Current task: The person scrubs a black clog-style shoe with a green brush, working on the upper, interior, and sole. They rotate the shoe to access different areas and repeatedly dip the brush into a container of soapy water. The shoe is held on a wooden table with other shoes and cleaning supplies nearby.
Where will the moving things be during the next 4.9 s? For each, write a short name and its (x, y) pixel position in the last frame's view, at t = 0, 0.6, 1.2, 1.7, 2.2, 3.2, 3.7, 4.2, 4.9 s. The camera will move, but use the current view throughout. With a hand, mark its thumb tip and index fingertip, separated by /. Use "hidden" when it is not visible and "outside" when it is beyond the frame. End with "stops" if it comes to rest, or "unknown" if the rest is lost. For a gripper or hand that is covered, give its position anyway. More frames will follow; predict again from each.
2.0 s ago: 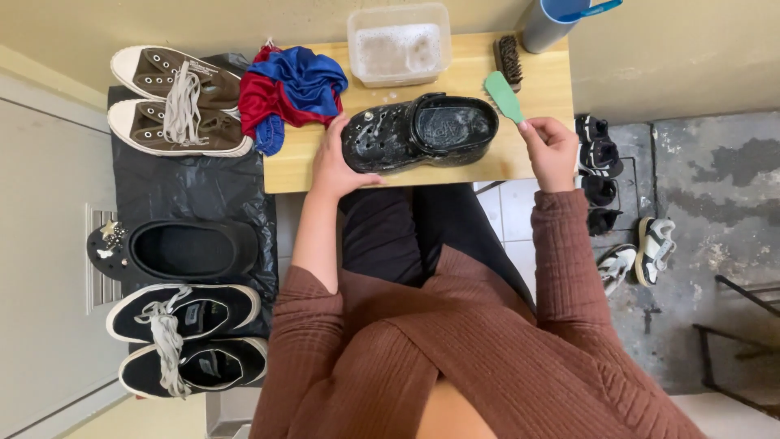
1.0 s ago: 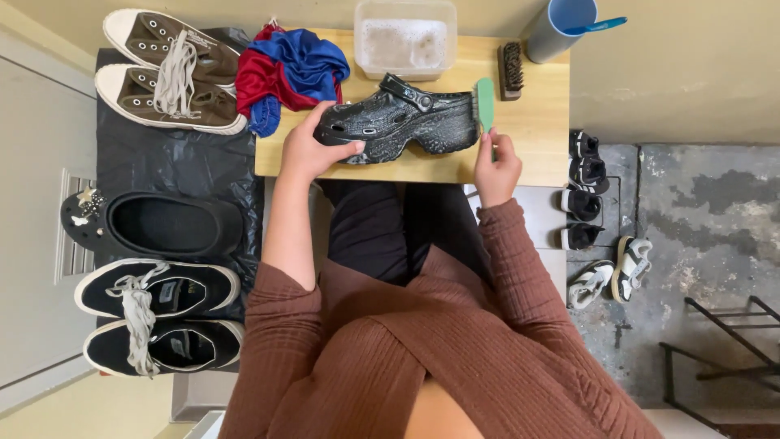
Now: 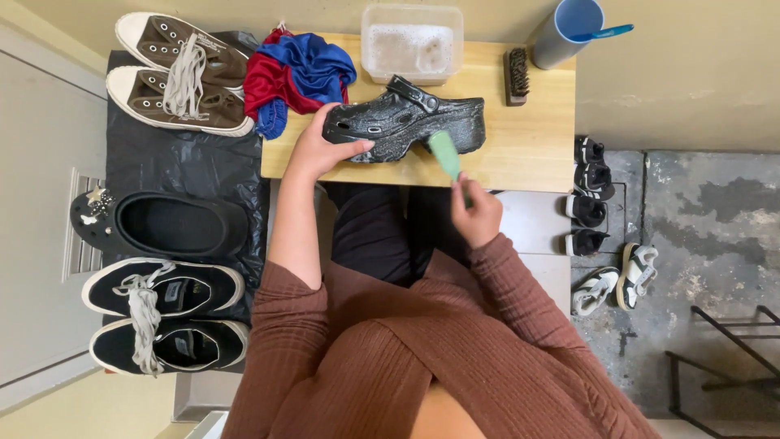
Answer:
green scrub brush: (446, 157) (394, 134) (394, 138) (453, 159) (479, 140) (471, 133) (445, 53) (477, 44) (454, 156)
left hand: (374, 146)/(342, 102) (374, 150)/(344, 104) (373, 149)/(344, 105) (373, 149)/(346, 104) (372, 154)/(347, 106) (371, 152)/(344, 105) (372, 171)/(340, 118) stops
right hand: (462, 179)/(463, 184) (415, 160)/(417, 157) (417, 164)/(418, 157) (473, 180)/(473, 185) (489, 169)/(488, 174) (478, 163)/(479, 166) (459, 63)/(462, 70) (489, 72)/(495, 63) (470, 179)/(472, 184)

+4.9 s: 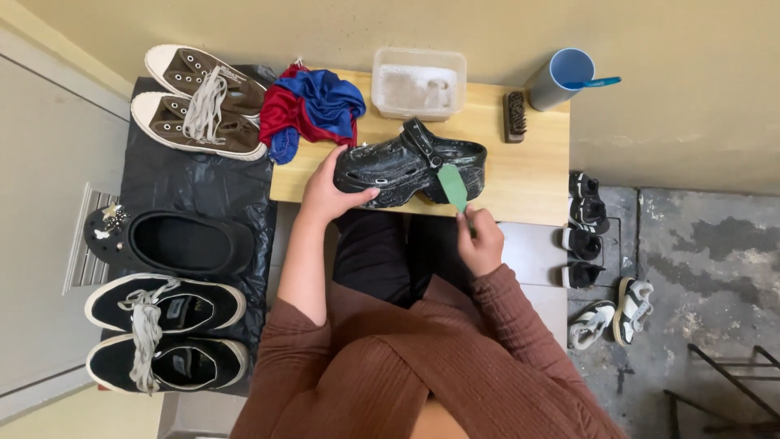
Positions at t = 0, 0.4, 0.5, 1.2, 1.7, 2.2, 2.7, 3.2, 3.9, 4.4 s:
green scrub brush: (453, 189) (489, 169) (470, 173) (474, 171) (454, 177) (465, 173) (492, 167) (478, 179) (463, 163) (491, 164)
left hand: (376, 198)/(345, 146) (379, 202)/(343, 149) (380, 203)/(344, 149) (381, 192)/(341, 145) (380, 178)/(367, 141) (389, 184)/(364, 141) (389, 183)/(363, 141) (389, 178)/(363, 138) stops
right hand: (468, 211)/(470, 216) (483, 197)/(485, 200) (472, 202)/(475, 205) (480, 197)/(481, 202) (471, 198)/(473, 204) (469, 201)/(470, 209) (488, 196)/(486, 206) (482, 205)/(480, 215) (467, 190)/(469, 203) (488, 191)/(493, 215)

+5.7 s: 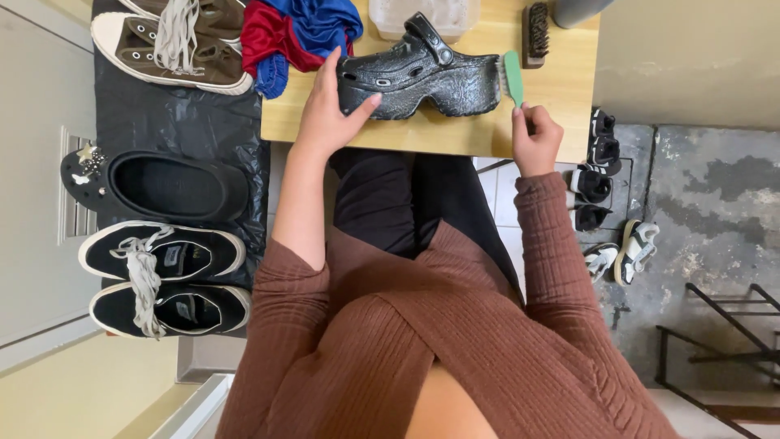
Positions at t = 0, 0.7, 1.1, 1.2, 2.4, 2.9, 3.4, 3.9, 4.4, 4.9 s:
soapy black platform clog: (419, 78) (411, 86) (410, 109) (409, 108) (415, 97) (408, 87) (416, 88) stops
green scrub brush: (513, 79) (506, 81) (510, 43) (510, 37) outside (385, 91) (374, 74) (363, 96) (429, 61) (375, 128)
left hand: (376, 100)/(343, 51) (370, 133)/(336, 68) (359, 92)/(339, 81) (358, 88)/(340, 82) (325, 73)/(336, 61) (368, 109)/(316, 51) (393, 152)/(343, 62) (390, 149)/(348, 59) (393, 147)/(346, 57) (391, 146)/(342, 57)
right hand: (516, 111)/(520, 129) (514, 101)/(513, 108) (519, 56)/(522, 61) (511, 39)/(511, 31) outside/(484, 5) (399, 124)/(397, 114) (391, 102)/(394, 110) (388, 119)/(389, 128) (429, 95)/(430, 110) (402, 138)/(405, 153)

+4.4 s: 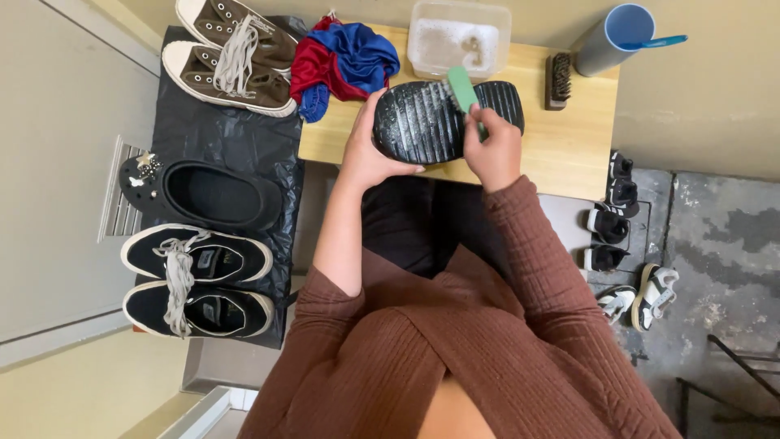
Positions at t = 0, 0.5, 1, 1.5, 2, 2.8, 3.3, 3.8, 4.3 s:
green scrub brush: (463, 93) (408, 150) (478, 123) (423, 136) (416, 89) (458, 149) (492, 45) (514, 23) (481, 113)
left hand: (423, 169)/(387, 85) (420, 168)/(383, 85) (420, 167)/(379, 84) (420, 166)/(382, 83) (418, 167)/(387, 87) (416, 171)/(378, 89) (417, 169)/(379, 96) (416, 170)/(385, 91) (406, 180)/(375, 99)
right hand: (460, 123)/(461, 137) (432, 161)/(434, 175) (472, 156)/(471, 161) (438, 158)/(438, 165) (418, 123)/(423, 132) (462, 175)/(461, 178) (508, 55)/(502, 66) (522, 41)/(518, 46) (493, 129)/(496, 134)

